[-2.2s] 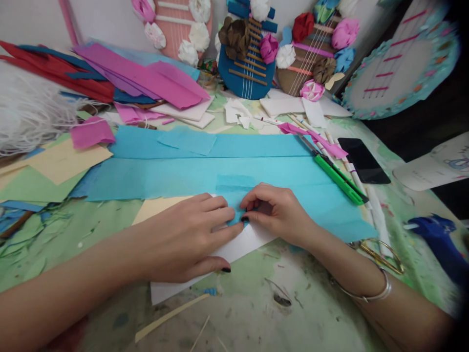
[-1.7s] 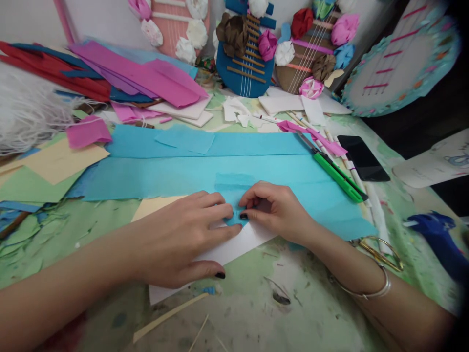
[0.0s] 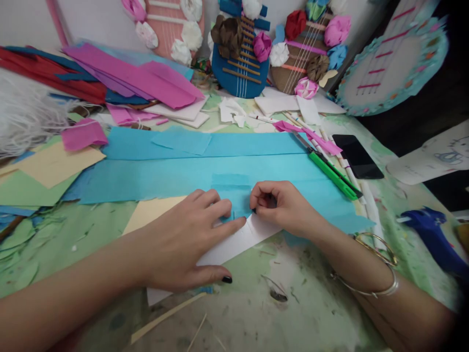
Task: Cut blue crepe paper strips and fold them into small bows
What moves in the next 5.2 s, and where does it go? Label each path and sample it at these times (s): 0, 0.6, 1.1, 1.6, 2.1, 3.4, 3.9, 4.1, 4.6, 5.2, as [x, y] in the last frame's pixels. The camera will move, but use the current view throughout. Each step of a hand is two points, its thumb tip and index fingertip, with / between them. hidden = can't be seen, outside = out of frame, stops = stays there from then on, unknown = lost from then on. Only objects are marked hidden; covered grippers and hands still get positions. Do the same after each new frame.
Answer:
left hand: [229, 271]/[242, 228] [223, 278]/[235, 237] [226, 263]/[239, 226] [222, 272]/[235, 232] [220, 277]/[229, 236] [217, 207]/[222, 213] [213, 206]/[224, 215] [212, 207]/[225, 217] [212, 212]/[227, 219] [214, 215]/[228, 223]
right hand: [262, 211]/[254, 212] [262, 211]/[254, 212] [253, 210]/[250, 210] [254, 210]/[250, 211] [260, 207]/[254, 208] [246, 226]/[233, 227] [244, 231]/[232, 229] stops

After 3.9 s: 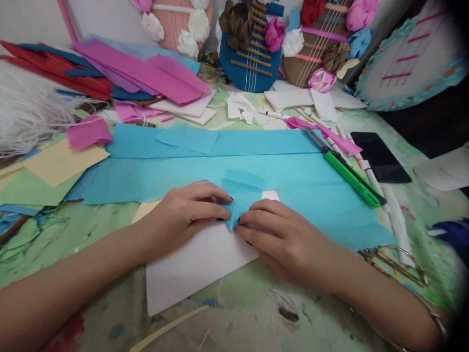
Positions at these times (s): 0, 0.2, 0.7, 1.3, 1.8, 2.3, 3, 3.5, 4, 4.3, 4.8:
left hand: [218, 211]/[230, 220] [217, 211]/[231, 223] [216, 217]/[233, 226] [219, 222]/[234, 230] [217, 224]/[230, 235] [216, 229]/[230, 239] [212, 230]/[228, 243] [210, 229]/[229, 244] [213, 231]/[230, 242] [214, 229]/[227, 240] [218, 222]/[236, 229]

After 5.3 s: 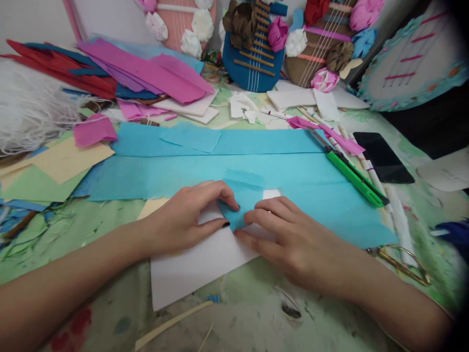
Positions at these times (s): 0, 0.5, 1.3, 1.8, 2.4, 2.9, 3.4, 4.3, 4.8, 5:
left hand: [224, 217]/[235, 206] [225, 215]/[234, 201] [225, 216]/[235, 201] [214, 204]/[229, 199] [222, 214]/[232, 219] [218, 219]/[235, 228] [222, 219]/[237, 229] [216, 212]/[230, 209] [213, 199]/[226, 205] [215, 202]/[224, 204]
right hand: [256, 245]/[243, 239] [256, 248]/[238, 239] [256, 246]/[239, 238] [257, 245]/[239, 239] [257, 243]/[241, 238] [258, 234]/[243, 231] [254, 246]/[238, 236] [253, 250]/[236, 239] [252, 250]/[236, 239] [253, 254]/[233, 242]

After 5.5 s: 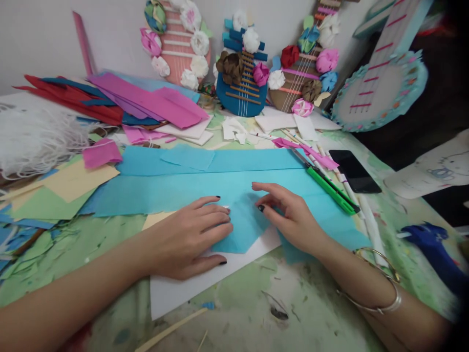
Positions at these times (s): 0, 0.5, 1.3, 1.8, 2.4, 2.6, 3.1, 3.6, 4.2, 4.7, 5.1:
small blue crepe paper piece: [243, 223] [238, 218] [241, 186] [233, 219] [231, 210] [232, 211] stops
left hand: [225, 259]/[233, 235] [221, 244]/[224, 228] [218, 216]/[217, 213] [221, 227]/[228, 231] [214, 215]/[220, 217] [216, 224]/[225, 223] [215, 230]/[223, 244] [221, 222]/[227, 230] [224, 223]/[234, 220] stops
right hand: [267, 205]/[253, 186] [260, 214]/[241, 198] [266, 209]/[257, 182] [248, 233]/[248, 242] [258, 214]/[249, 219] [252, 216]/[245, 219] [254, 227]/[239, 235] [249, 224]/[234, 230] [241, 228]/[239, 226] stops

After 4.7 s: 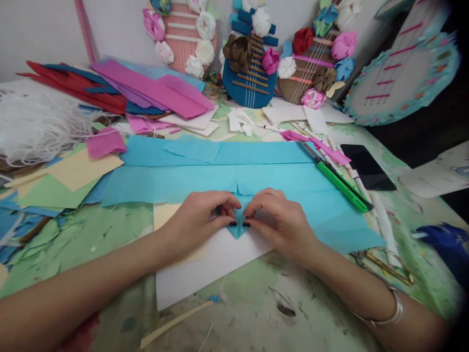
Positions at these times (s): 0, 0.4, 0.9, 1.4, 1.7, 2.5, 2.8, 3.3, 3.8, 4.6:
small blue crepe paper piece: [240, 207] [240, 208] [239, 208] [240, 209] [239, 209] [239, 214] stops
left hand: [232, 218]/[240, 215] [233, 215]/[240, 214] [231, 214]/[233, 218] [230, 216]/[235, 224] [225, 215]/[235, 222] [224, 223]/[226, 235] [223, 223]/[228, 235] [224, 222]/[232, 225] [225, 223]/[233, 226] [225, 224]/[240, 234]
right hand: [247, 220]/[248, 221] [245, 220]/[244, 220] [245, 219]/[246, 219] [245, 219]/[250, 219] [247, 218]/[250, 221] [251, 226]/[252, 232] [246, 231]/[247, 235] [246, 230]/[247, 235] stops

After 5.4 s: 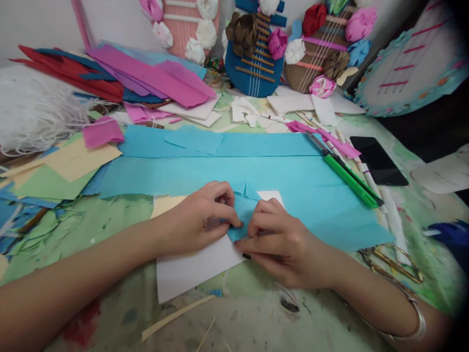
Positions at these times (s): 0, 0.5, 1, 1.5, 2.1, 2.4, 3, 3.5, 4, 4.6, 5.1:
left hand: [227, 219]/[240, 230] [228, 219]/[241, 230] [227, 221]/[242, 231] [233, 233]/[244, 226] [232, 234]/[244, 222] [228, 233]/[239, 220] [226, 210]/[223, 211] [228, 215]/[233, 223] [227, 223]/[233, 223] [226, 233]/[234, 223] [223, 227]/[234, 228]
right hand: [250, 247]/[238, 252] [251, 247]/[233, 248] [257, 226]/[256, 232] [252, 231]/[254, 228] [276, 226]/[264, 222] [271, 218]/[259, 217] [260, 223]/[251, 227] [261, 224]/[246, 229] [258, 229]/[242, 233] [258, 229]/[242, 234] [260, 226]/[251, 226]

